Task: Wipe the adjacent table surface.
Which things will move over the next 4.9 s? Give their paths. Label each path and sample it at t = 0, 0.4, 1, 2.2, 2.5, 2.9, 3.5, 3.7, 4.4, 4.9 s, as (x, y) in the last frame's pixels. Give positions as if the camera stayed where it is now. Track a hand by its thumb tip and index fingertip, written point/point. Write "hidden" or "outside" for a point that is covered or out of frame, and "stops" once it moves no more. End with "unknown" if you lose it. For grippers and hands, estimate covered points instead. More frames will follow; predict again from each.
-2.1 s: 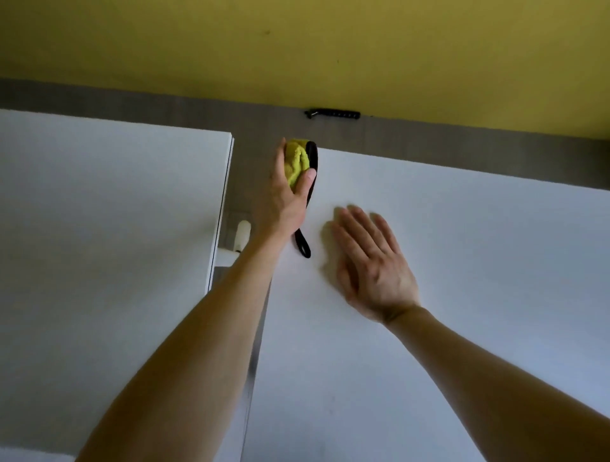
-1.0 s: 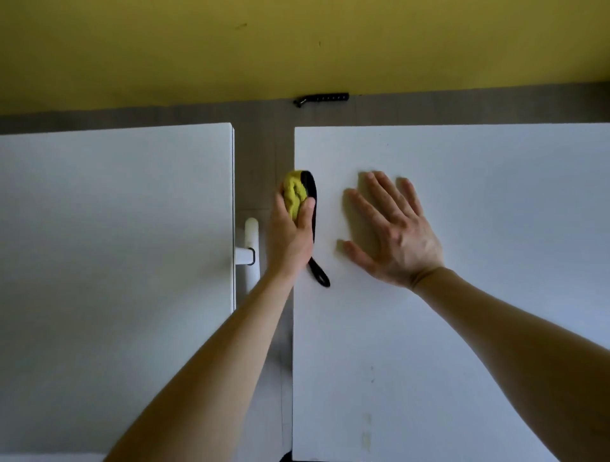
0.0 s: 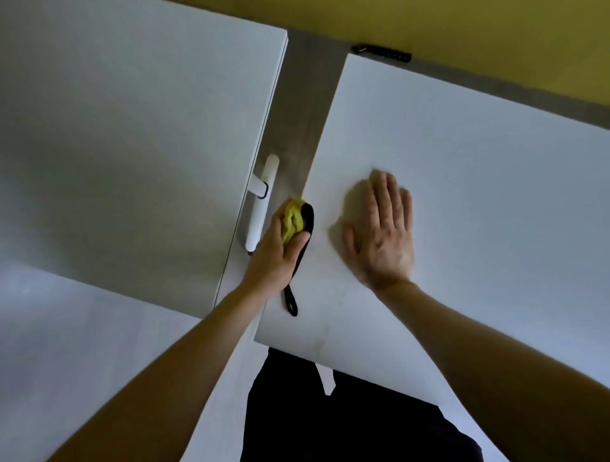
yellow and black cleaning cloth: (296, 223) (284, 256) (305, 187) (296, 246) (441, 179) (435, 128) (461, 160) (456, 162) (456, 104) (498, 117)
left hand: (307, 226)/(290, 203) (293, 263)/(279, 245) (318, 188)/(296, 177) (306, 246)/(282, 218) (461, 189)/(441, 130) (417, 58)/(446, 91) (354, 155)/(360, 126) (361, 152)/(365, 124) (353, 154)/(345, 123) (357, 153)/(348, 122)
right hand: (350, 218)/(380, 180) (350, 218)/(378, 179) (352, 217)/(381, 179) (384, 235)/(383, 224) (494, 200)/(534, 127) (449, 79)/(427, 138) (402, 163)/(436, 131) (410, 164)/(472, 130) (447, 95)/(465, 86) (490, 106)/(507, 95)

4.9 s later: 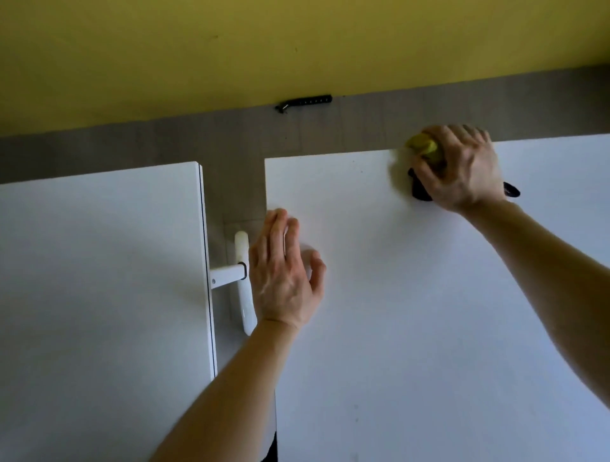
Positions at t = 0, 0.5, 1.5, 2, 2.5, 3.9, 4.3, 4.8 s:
yellow and black cleaning cloth: (429, 162) (357, 163) (367, 163) (596, 146) (432, 158) outside (599, 144) outside
left hand: (310, 247)/(289, 219) (307, 247)/(289, 218) (311, 248)/(313, 213) (409, 291)/(373, 192) (402, 294)/(374, 190) (564, 196)/(556, 169) (564, 194)/(553, 169) (565, 194)/(558, 165)
right hand: (417, 156)/(428, 138) (345, 167)/(351, 142) (359, 161)/(369, 150) (588, 142)/(592, 129) (429, 157)/(428, 149) outside/(606, 128) (590, 143)/(586, 138) outside

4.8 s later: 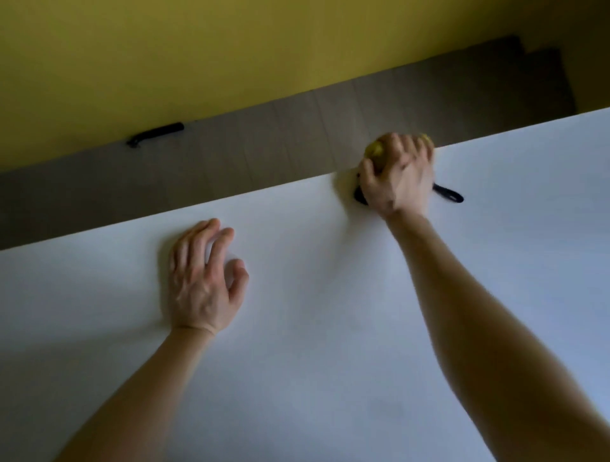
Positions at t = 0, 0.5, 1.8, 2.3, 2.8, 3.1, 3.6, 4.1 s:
yellow and black cleaning cloth: (381, 164) (431, 157) (529, 135) (471, 143) (411, 157) (563, 123) (480, 144) (392, 160)
left hand: (233, 255)/(225, 227) (233, 255)/(225, 228) (264, 245)/(241, 225) (393, 210)/(378, 184) (390, 210)/(372, 191) (391, 211)/(378, 185) (389, 213)/(371, 188) (391, 212)/(369, 194)
right hand: (369, 163)/(381, 157) (419, 153)/(430, 140) (521, 128)/(530, 120) (466, 139)/(462, 129) (387, 168)/(393, 164) (560, 113)/(564, 109) (478, 143)/(476, 131) (378, 167)/(381, 156)

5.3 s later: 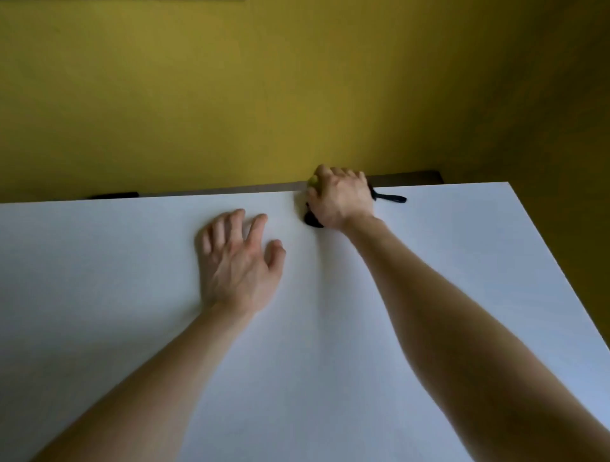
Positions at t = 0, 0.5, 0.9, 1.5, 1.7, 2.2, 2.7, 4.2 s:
yellow and black cleaning cloth: (319, 195) (426, 189) (344, 197) (453, 191) (427, 187) (470, 188) (504, 191) (212, 426)
left hand: (272, 241)/(258, 219) (271, 239)/(258, 208) (276, 238)/(266, 216) (363, 224)/(349, 204) (369, 228)/(360, 204) (370, 228)/(365, 201) (368, 228)/(363, 203) (245, 415)/(213, 361)
right hand: (315, 186)/(326, 186) (430, 175)/(436, 182) (340, 191)/(343, 185) (451, 180)/(453, 180) (425, 176)/(428, 183) (474, 177)/(478, 183) (504, 177)/(507, 186) outside/(275, 405)

